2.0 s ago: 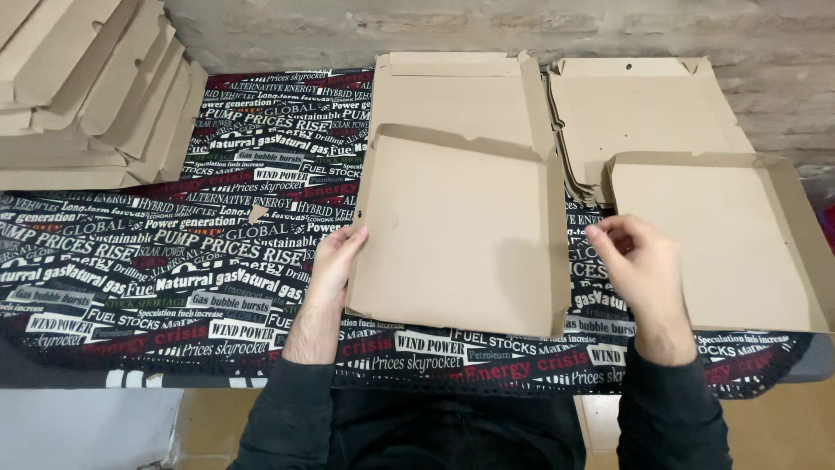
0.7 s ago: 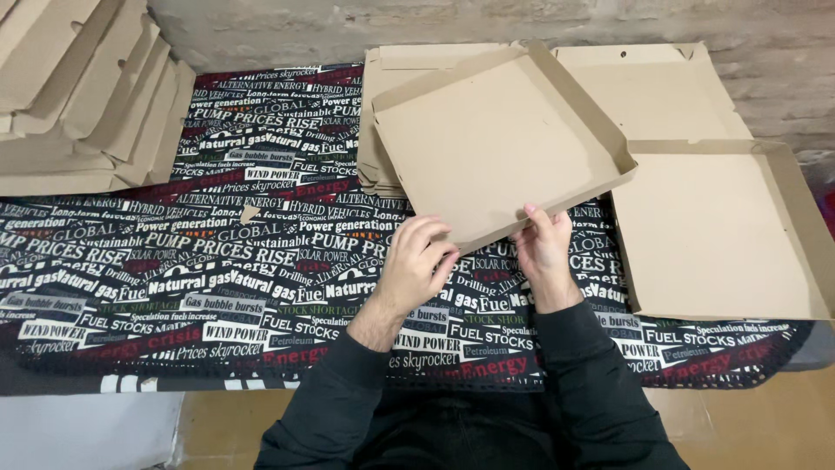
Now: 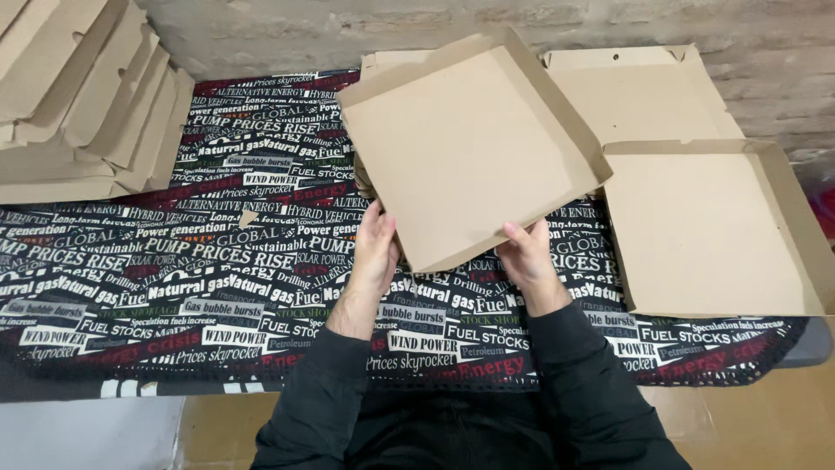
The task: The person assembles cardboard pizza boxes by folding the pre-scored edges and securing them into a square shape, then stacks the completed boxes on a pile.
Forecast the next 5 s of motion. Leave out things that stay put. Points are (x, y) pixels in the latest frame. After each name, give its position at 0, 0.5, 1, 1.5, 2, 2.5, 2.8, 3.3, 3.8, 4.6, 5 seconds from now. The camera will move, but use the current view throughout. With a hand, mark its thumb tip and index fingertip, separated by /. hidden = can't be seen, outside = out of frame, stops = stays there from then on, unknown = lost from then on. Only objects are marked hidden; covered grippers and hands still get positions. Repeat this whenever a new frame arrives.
shallow cardboard pizza box tray: (472, 151) (468, 199) (505, 145) (513, 138) (493, 146) (463, 179) (464, 191) (453, 172) (442, 181) (475, 162) (479, 148)
left hand: (391, 215)/(385, 195) (370, 215)/(372, 196) (408, 227)/(414, 233) (458, 254)/(455, 251) (386, 215)/(384, 196) (356, 217)/(362, 198) (347, 216)/(361, 203) (290, 225)/(351, 179) (362, 225)/(356, 208) (404, 239)/(394, 236) (471, 274)/(464, 272)
right hand: (500, 216)/(516, 192) (579, 194)/(558, 195) (601, 186)/(575, 170) (543, 207)/(554, 199) (543, 213)/(544, 192) (626, 197)/(576, 175) (584, 191)/(562, 188) (567, 194)/(552, 191) (635, 198)/(557, 177) (544, 197)/(538, 181) (521, 209)/(527, 191)

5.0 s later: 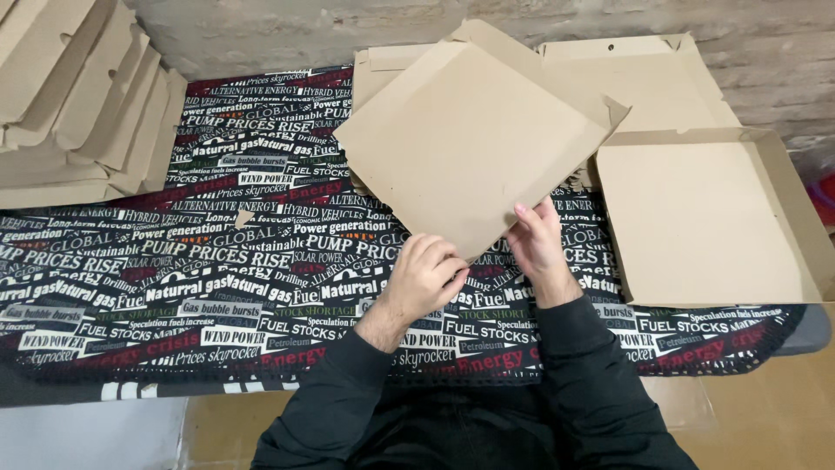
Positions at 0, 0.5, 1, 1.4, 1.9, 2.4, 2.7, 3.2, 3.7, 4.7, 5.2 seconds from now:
shallow cardboard pizza box tray: (475, 141) (499, 143) (479, 224) (473, 223) (402, 133) (360, 127) (359, 117) (506, 110) (703, 78) (642, 109) (657, 106)
shallow cardboard pizza box tray: (707, 217) (707, 217) (707, 217) (707, 217) (711, 216) (619, 120) (503, 140) (481, 143) (460, 145) (459, 146) (473, 154)
left hand: (468, 268)/(461, 266) (466, 286)/(451, 270) (327, 199)/(366, 200) (360, 212)/(356, 199) (304, 198)/(298, 188) (276, 199)/(284, 194) (291, 204)/(299, 198) (462, 209)/(455, 194) (518, 296)/(524, 285) (419, 229)/(428, 220) (442, 233)/(452, 222)
right hand: (518, 201)/(523, 184) (558, 196)/(563, 185) (584, 204)/(579, 200) (560, 202)/(567, 197) (602, 250)/(630, 232) (572, 200)/(563, 196) (498, 205)/(493, 201) (517, 215)/(529, 198) (732, 133)/(741, 117) (623, 155)/(636, 163) (492, 207)/(481, 204)

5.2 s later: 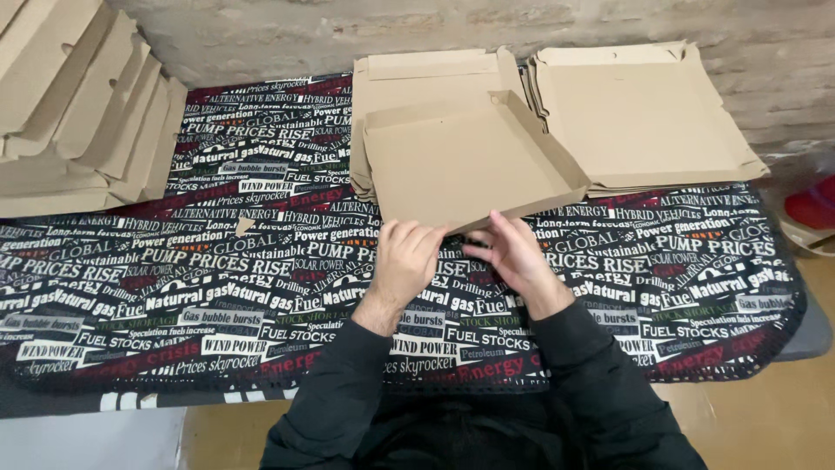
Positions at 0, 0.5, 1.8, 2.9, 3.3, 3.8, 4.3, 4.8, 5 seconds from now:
shallow cardboard pizza box tray: (470, 159) (479, 161) (476, 163) (501, 151) (511, 142) (493, 167) (477, 154) (472, 144) (490, 143)
left hand: (440, 238)/(449, 227) (435, 242)/(425, 236) (315, 201)/(341, 192) (443, 255)/(430, 241) (445, 256)/(445, 252) (312, 204)/(362, 192) (372, 213)/(376, 201) (396, 224)/(397, 206) (417, 233)/(390, 206)
right hand: (489, 212)/(478, 209) (509, 204)/(510, 210) (561, 188)/(542, 183) (525, 206)/(540, 196) (526, 207)/(542, 196) (592, 188)/(566, 176) (633, 195)/(557, 156) (524, 210)/(527, 197) (524, 209)/(530, 196)

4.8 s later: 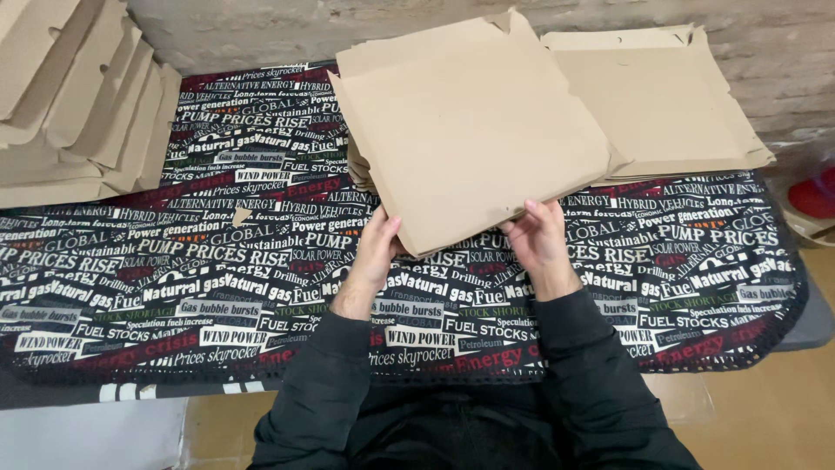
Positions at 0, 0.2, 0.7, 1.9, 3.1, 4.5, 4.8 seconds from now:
shallow cardboard pizza box tray: (472, 133) (490, 132) (505, 129) (667, 86) (628, 101) stops
left hand: (396, 215)/(396, 196) (416, 224)/(389, 197) (430, 235)/(425, 232) (427, 238)/(425, 224) (414, 292)/(426, 291) (425, 250)/(418, 255) (424, 250)/(416, 256)
right hand: (525, 200)/(529, 187) (526, 200)/(532, 187) (532, 197)/(541, 186) (689, 163)/(680, 162) (343, 306)/(351, 268) (592, 178)/(600, 174) (609, 153)/(609, 163)

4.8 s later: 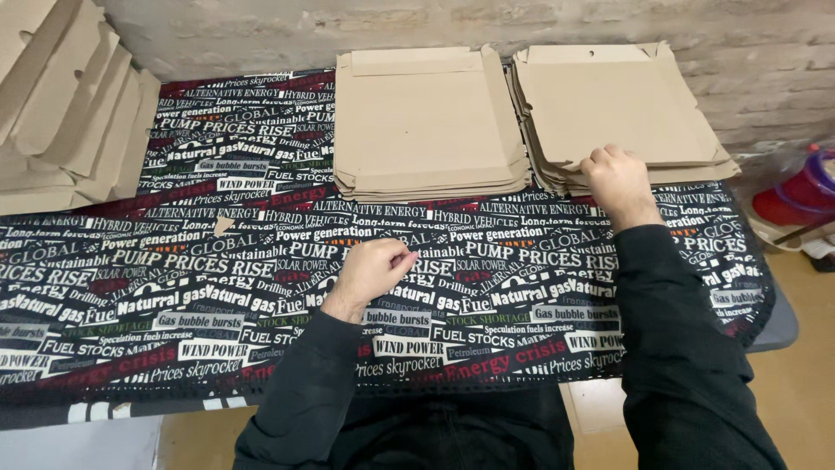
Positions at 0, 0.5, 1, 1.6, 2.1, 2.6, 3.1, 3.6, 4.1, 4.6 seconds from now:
deep cardboard pizza box half: hidden hidden hidden outside outside outside outside (406, 163) (415, 216) (414, 213)
left hand: (415, 257)/(407, 263) (414, 256)/(407, 262) (332, 165)/(334, 174) outside outside outside (325, 216)/(307, 196) (393, 252)/(354, 202) (327, 222)/(318, 215) (315, 224)/(309, 220)
right hand: (591, 163)/(590, 172) (593, 184)/(590, 188) (469, 241)/(477, 239) (479, 252)/(483, 255) unknown

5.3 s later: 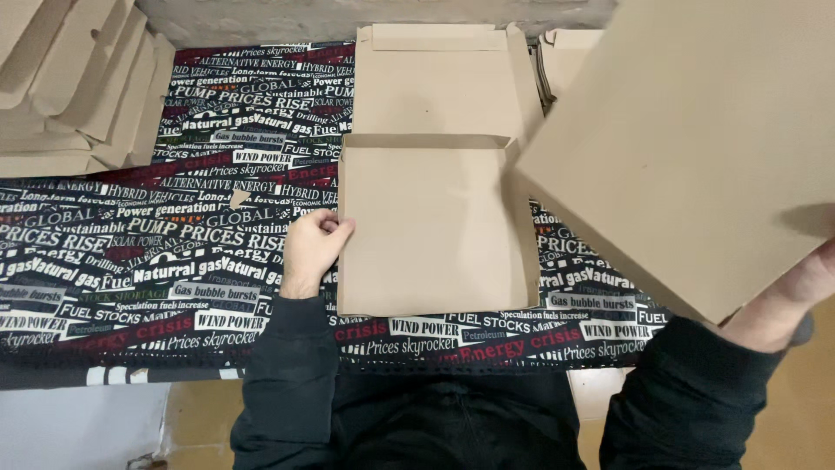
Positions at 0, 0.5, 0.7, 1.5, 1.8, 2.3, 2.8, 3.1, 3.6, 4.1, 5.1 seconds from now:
deep cardboard pizza box half: (705, 144) (757, 132) (695, 184) stops
cardboard pizza box tray: (437, 225) (437, 212) (430, 194) (462, 109) (462, 110) (451, 161) (458, 150) (488, 108) (508, 100) (493, 103) (445, 142)
left hand: (350, 222)/(345, 226) (349, 208)/(347, 204) (330, 198)/(331, 195) (367, 160)/(368, 154) (373, 164)/(366, 151) (346, 165)/(338, 158) (294, 155)/(337, 142) (435, 221)/(413, 208) (467, 225)/(460, 221) (386, 177)/(372, 160) (286, 175)/(341, 165)
right hand: (811, 190)/(789, 130) (647, 152)/(658, 134) (614, 188)/(614, 188) (496, 185)/(511, 170) (577, 154)/(533, 138) (562, 153)/(533, 156) (567, 152)/(525, 155) (547, 155)/(538, 147) (537, 183)/(539, 170) (567, 164)/(549, 144) (563, 164)/(538, 171)

